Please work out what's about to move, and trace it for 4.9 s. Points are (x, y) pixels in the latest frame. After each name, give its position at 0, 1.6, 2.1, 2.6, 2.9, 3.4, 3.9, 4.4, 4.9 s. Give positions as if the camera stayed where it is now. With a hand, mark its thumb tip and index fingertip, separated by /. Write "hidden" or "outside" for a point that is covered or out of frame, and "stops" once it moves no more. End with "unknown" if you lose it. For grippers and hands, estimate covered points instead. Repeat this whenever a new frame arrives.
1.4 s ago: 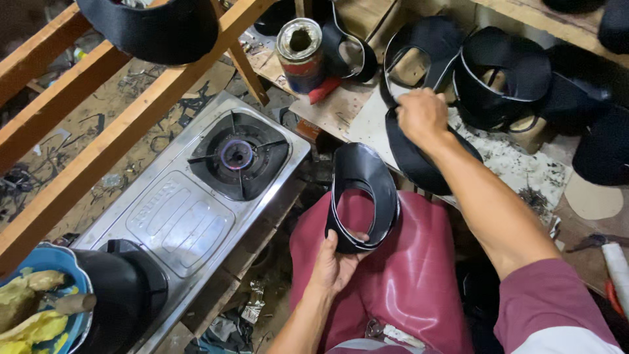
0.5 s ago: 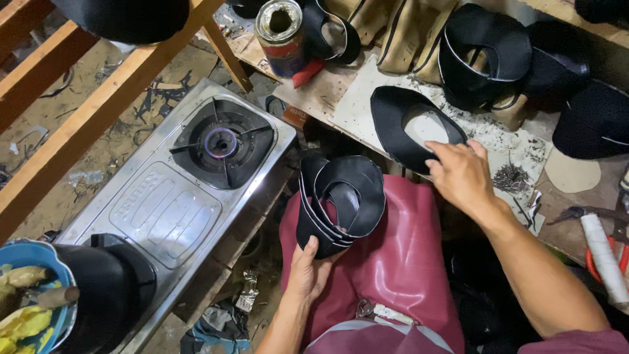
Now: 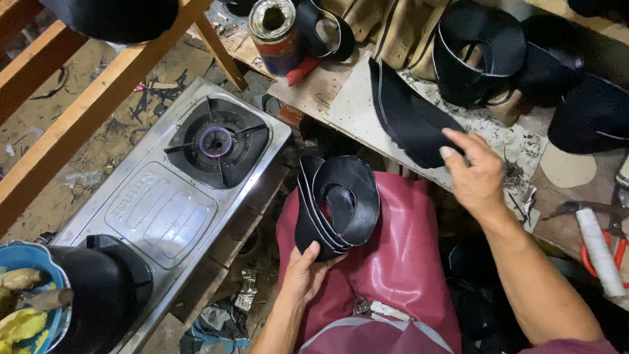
stack of black shoe uppers: (336, 206) (318, 208) (322, 206) (324, 216) (328, 221) (325, 229) (327, 227) (336, 236) (351, 247)
black shoe upper: (324, 31) (324, 31) (329, 34) (344, 199) hidden hidden hidden hidden hidden
black shoe upper: (478, 54) (478, 54) (478, 54) (478, 54) (476, 56) (374, 185) (386, 178) (401, 214) (378, 229)
left hand: (314, 243)/(324, 227) (304, 255)/(324, 240) (307, 256)/(325, 239) (322, 263)/(329, 237) (315, 261)/(319, 235) (324, 268)/(330, 241) (325, 272)/(327, 239) (321, 293)/(336, 257) (330, 305)/(341, 269)

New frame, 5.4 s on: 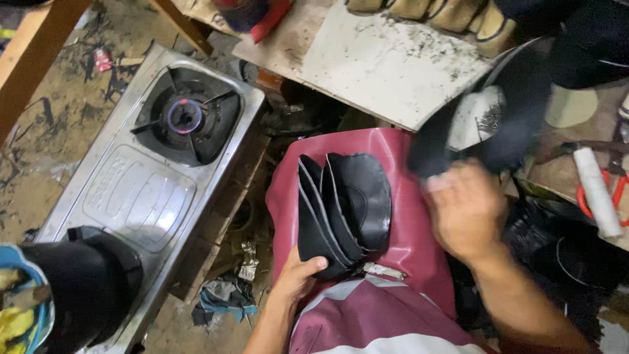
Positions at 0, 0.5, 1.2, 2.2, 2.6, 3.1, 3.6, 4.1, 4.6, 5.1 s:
stack of black shoe uppers: (342, 211) (366, 218) outside outside stops
black shoe upper: (482, 113) (383, 195) hidden hidden hidden hidden hidden hidden hidden hidden
black shoe upper: (536, 12) (536, 12) (536, 12) outside outside (535, 16) stops
black shoe upper: (590, 49) (590, 49) (590, 49) (590, 49) (602, 56) outside stops
wooden shoe last: (494, 29) (494, 29) (494, 29) (494, 29) (494, 29) (494, 29) outside outside (392, 147) (358, 176)
left hand: (324, 261)/(329, 230) (313, 268)/(328, 227) (328, 240)/(336, 217) (318, 225)/(325, 206) (317, 226)/(325, 207) (318, 226)/(327, 207) (318, 223)/(327, 204) (320, 222)/(330, 204) (303, 181)/(318, 150) (281, 174)/(315, 143)
right hand: (437, 185)/(440, 188) (350, 282)/(374, 264) (598, 195)/outside outside outside (471, 57)/outside outside outside (432, 206)/(442, 160) (414, 222)/(401, 188)

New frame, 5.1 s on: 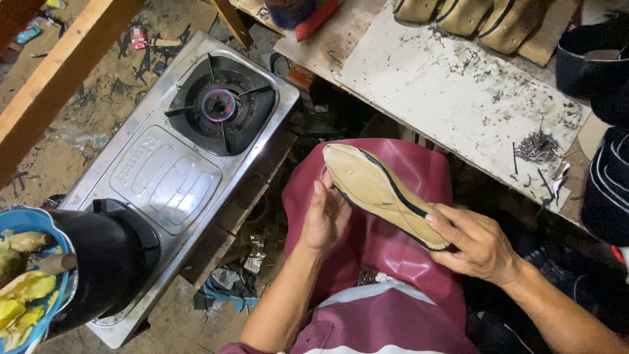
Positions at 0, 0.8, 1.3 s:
wooden shoe last: (388, 195) (368, 204) (205, 73)
left hand: (315, 182)/(349, 155) (296, 172)/(317, 154) (338, 193)/(339, 182)
right hand: (436, 247)/(431, 213) (404, 204)/(394, 196) (228, 75)/(227, 49)

